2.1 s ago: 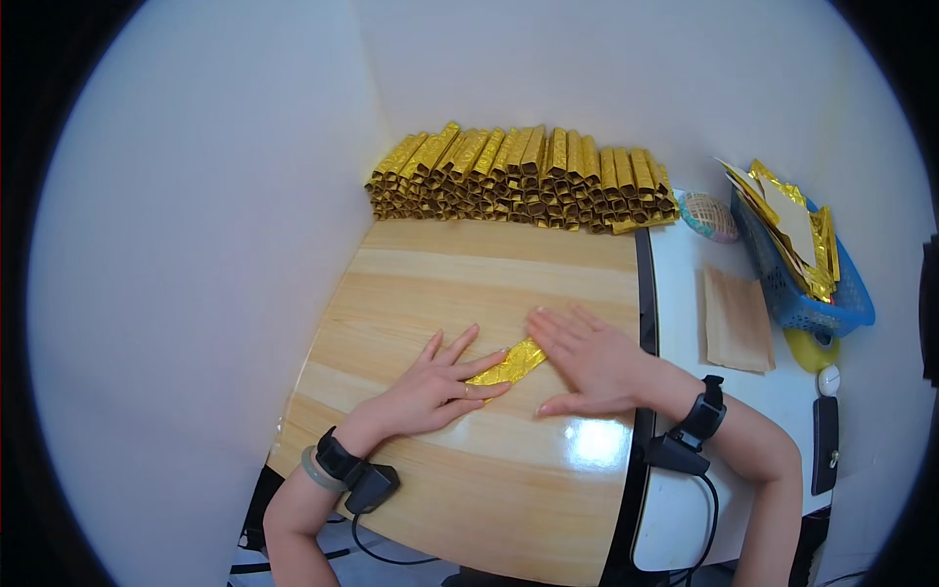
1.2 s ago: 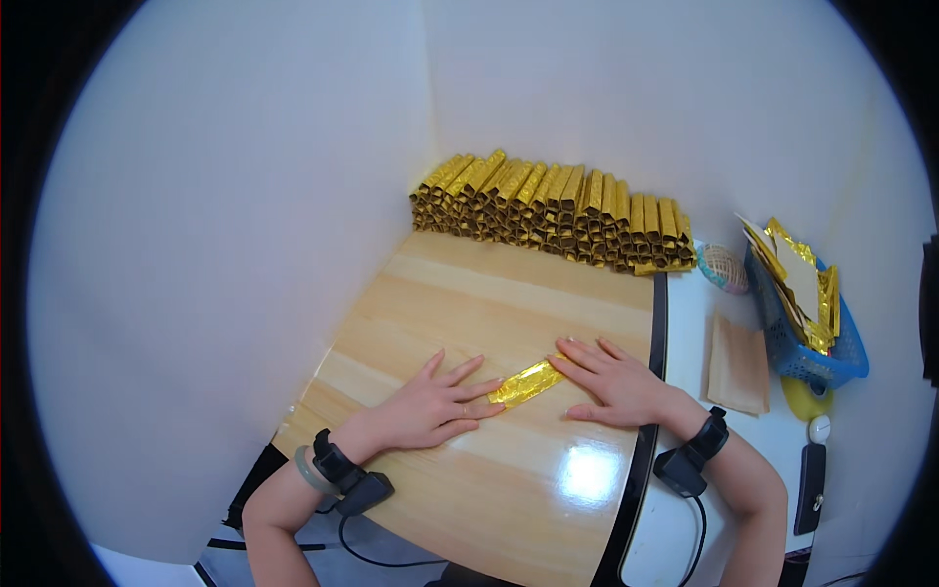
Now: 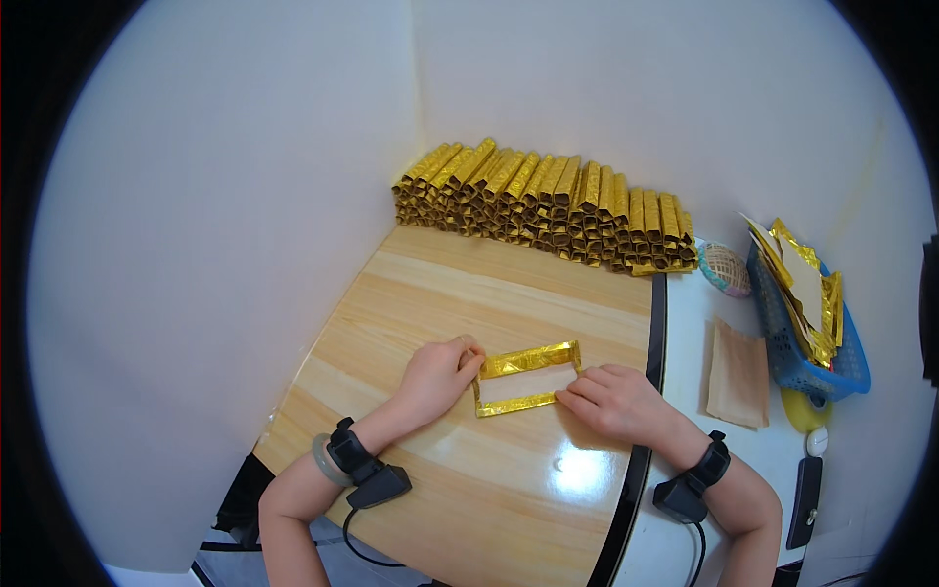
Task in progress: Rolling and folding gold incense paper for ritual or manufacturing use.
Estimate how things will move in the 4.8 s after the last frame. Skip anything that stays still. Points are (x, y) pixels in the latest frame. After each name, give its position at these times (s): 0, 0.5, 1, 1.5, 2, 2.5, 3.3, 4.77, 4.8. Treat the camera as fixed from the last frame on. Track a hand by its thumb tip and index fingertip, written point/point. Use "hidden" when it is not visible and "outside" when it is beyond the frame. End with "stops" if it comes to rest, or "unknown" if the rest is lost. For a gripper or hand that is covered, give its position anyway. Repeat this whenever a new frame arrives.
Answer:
gold foil incense paper sheet: (527, 380) (538, 385) (543, 392) (544, 391) (545, 389) (542, 387) (541, 391) (519, 396) (520, 395)
left hand: (480, 362)/(474, 364) (502, 423)/(494, 410) (493, 415)/(490, 410) (494, 414)/(490, 410) (503, 426)/(538, 407) (496, 433)/(532, 406) (466, 436)/(492, 410) (510, 381)/(530, 367) (509, 381)/(526, 369)
right hand: (581, 409)/(569, 395) (582, 405)/(584, 397) (590, 404)/(598, 397) (592, 398)/(601, 387) (596, 398)/(600, 388) (590, 422)/(577, 390) (598, 426)/(596, 403) (572, 410)/(562, 381) (568, 413)/(561, 383)

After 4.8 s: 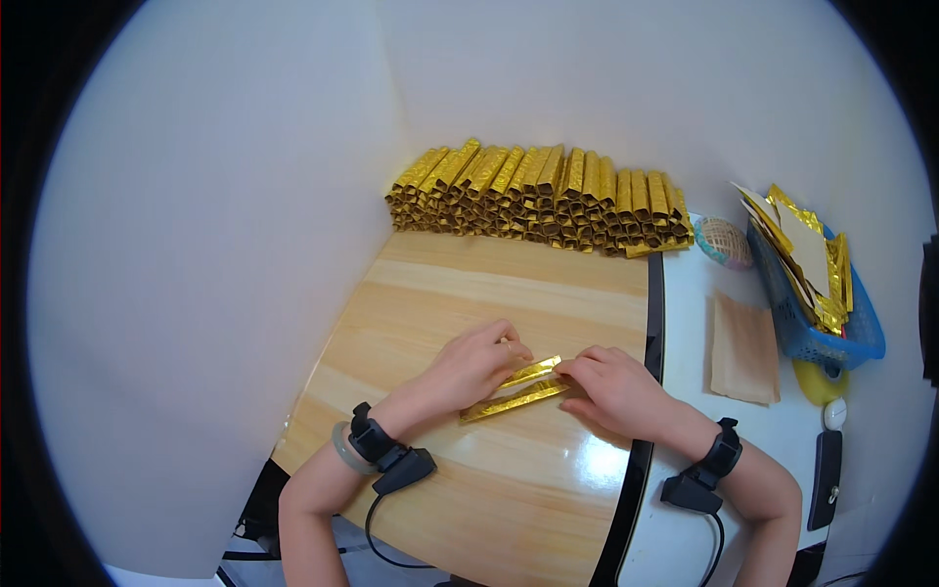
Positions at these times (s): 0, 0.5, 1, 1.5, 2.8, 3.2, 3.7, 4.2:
left hand: (510, 373)/(526, 360) (466, 405)/(473, 395) (483, 437)/(475, 422) (479, 433)/(471, 408) (471, 412)/(471, 402) (475, 410)/(476, 401) (475, 409)/(493, 396) (464, 415)/(495, 403)
right hand: (570, 401)/(560, 371) (568, 399)/(567, 371) (575, 394)/(578, 383) (574, 389)/(581, 378) (569, 382)/(575, 374) (567, 382)/(574, 372) (571, 383)/(577, 373) (563, 384)/(559, 357)

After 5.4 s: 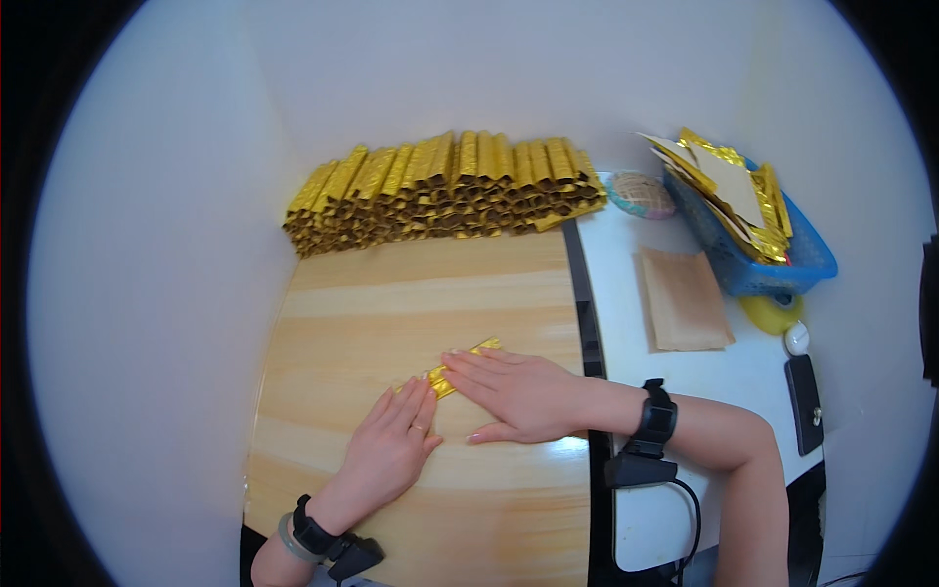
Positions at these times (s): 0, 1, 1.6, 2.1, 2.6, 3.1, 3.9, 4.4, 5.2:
gold foil incense paper sheet: (445, 377) (464, 370) (462, 373) (459, 367) (461, 371) (472, 383) (477, 376) (480, 372) (466, 384)
left hand: (434, 441)/(432, 393) (434, 405)/(427, 403) (431, 409)/(423, 397) (418, 386)/(406, 384) (421, 397)/(417, 388) (443, 414)/(462, 384) (439, 418)/(470, 390) (430, 440)/(452, 405) (428, 439)/(450, 407)
right hand: (472, 440)/(451, 371) (514, 371)/(499, 350) (524, 370)/(510, 360) (505, 350)/(507, 342) (509, 355)/(509, 346) (531, 365)/(501, 364) (485, 446)/(457, 357) (522, 402)/(501, 320) (518, 434)/(485, 356)

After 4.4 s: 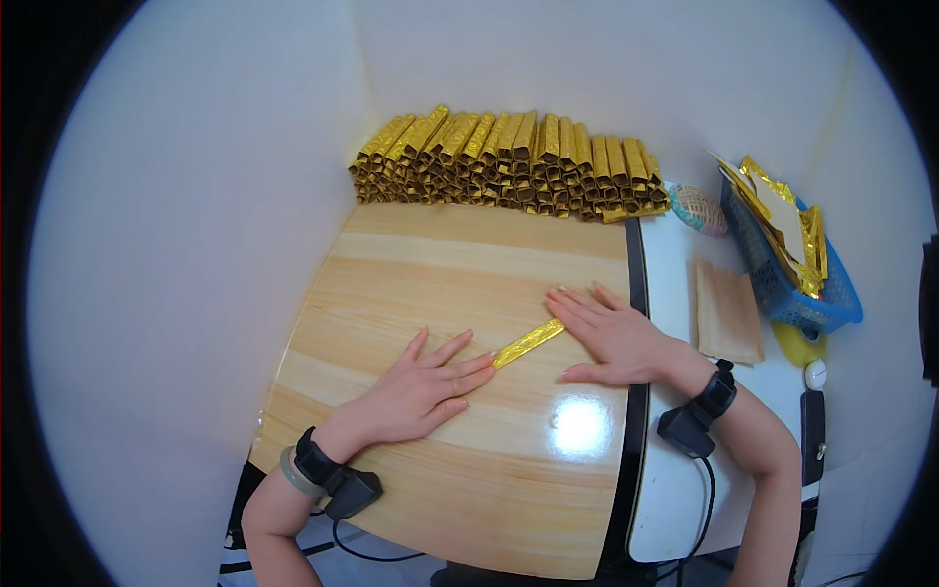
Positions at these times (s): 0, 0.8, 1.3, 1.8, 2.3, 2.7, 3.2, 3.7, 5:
gold foil incense paper sheet: (527, 343) (511, 352) (512, 352) (506, 354) (530, 352) (516, 367) (520, 408) (544, 429) (538, 450)
left hand: (465, 402)/(492, 371) (462, 401)/(490, 374) (456, 407)/(483, 377) (448, 411)/(471, 380) (498, 368)/(489, 360) (524, 369)/(519, 358) (528, 381)/(527, 338) (514, 382)/(521, 369) (523, 419)/(520, 405)
right hand: (561, 380)/(554, 298) (553, 409)/(533, 329) (561, 399)/(545, 322) (560, 389)/(545, 322) (560, 343)/(553, 320) (554, 333)/(545, 310) (542, 369)/(538, 332) (548, 379)/(540, 360) (549, 401)/(537, 386)

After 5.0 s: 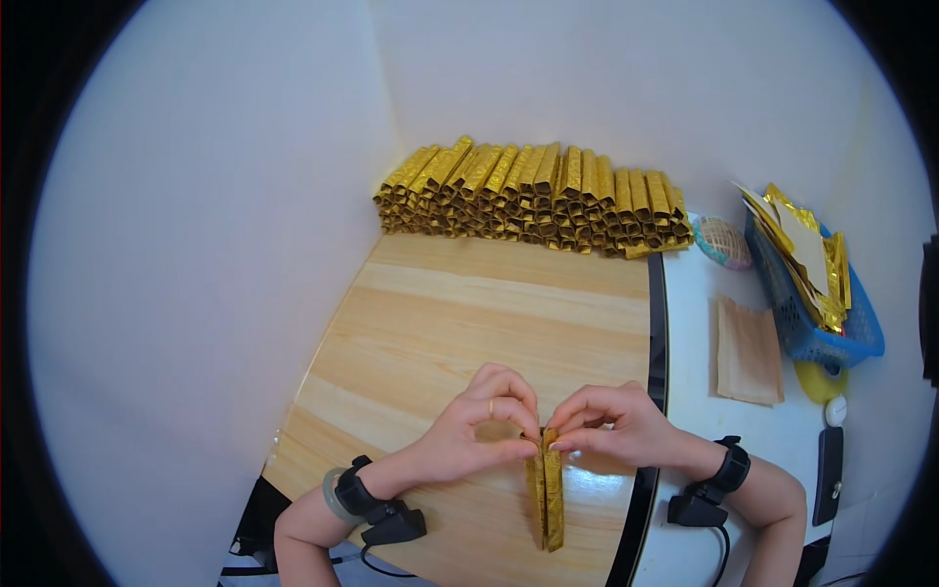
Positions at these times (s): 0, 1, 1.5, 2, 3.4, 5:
gold foil incense paper sheet: (546, 489) (515, 499) (555, 332) (542, 337) (554, 486) (504, 495)
left hand: (533, 458)/(531, 444) (539, 449)/(532, 435) (471, 351)/(474, 350) (471, 344)/(462, 332) (537, 440)/(543, 431) (543, 432)/(541, 441)
right hand: (560, 442)/(549, 426) (550, 453)/(542, 445) (617, 329)/(611, 325) (604, 355)/(601, 353) (555, 432)/(554, 419) (568, 450)/(558, 444)

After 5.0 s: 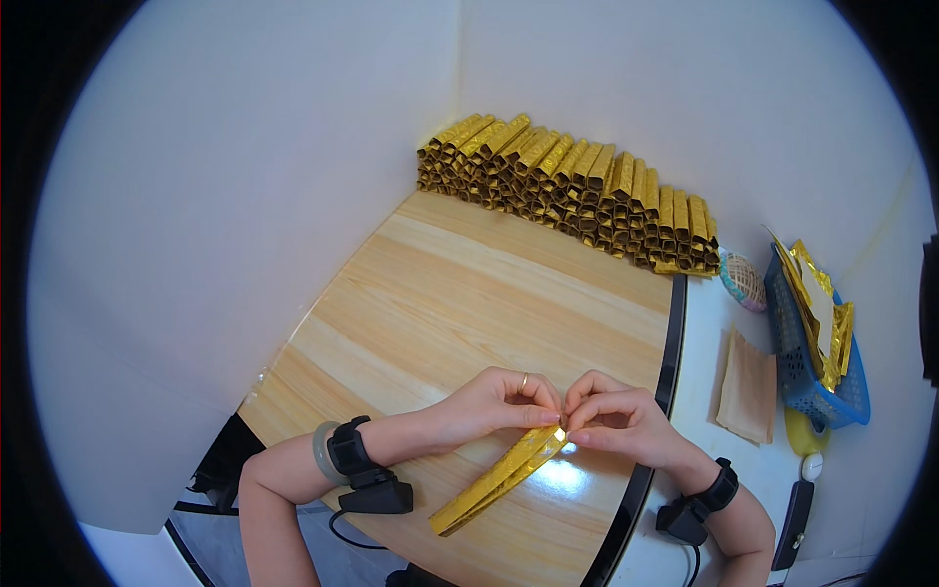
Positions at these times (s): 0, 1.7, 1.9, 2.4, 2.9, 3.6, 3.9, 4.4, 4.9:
gold foil incense paper sheet: (500, 478) (507, 462) (508, 461) (541, 446) (549, 415) (560, 379) (560, 381) (564, 360) (562, 332)
left hand: (553, 421)/(548, 430) (567, 446)/(566, 405) (564, 459)/(556, 424) (566, 463)/(551, 415) (554, 441)/(555, 379) (535, 395)/(547, 367) (532, 389)/(545, 371) (516, 371)/(531, 348) (507, 348)/(521, 319)
right hand: (573, 444)/(565, 436) (566, 433)/(569, 424) (564, 432)/(568, 421) (558, 431)/(556, 413) (585, 404)/(583, 392) (599, 381)/(599, 363) (598, 384)/(598, 371) (615, 350)/(606, 347) (616, 362)/(609, 326)

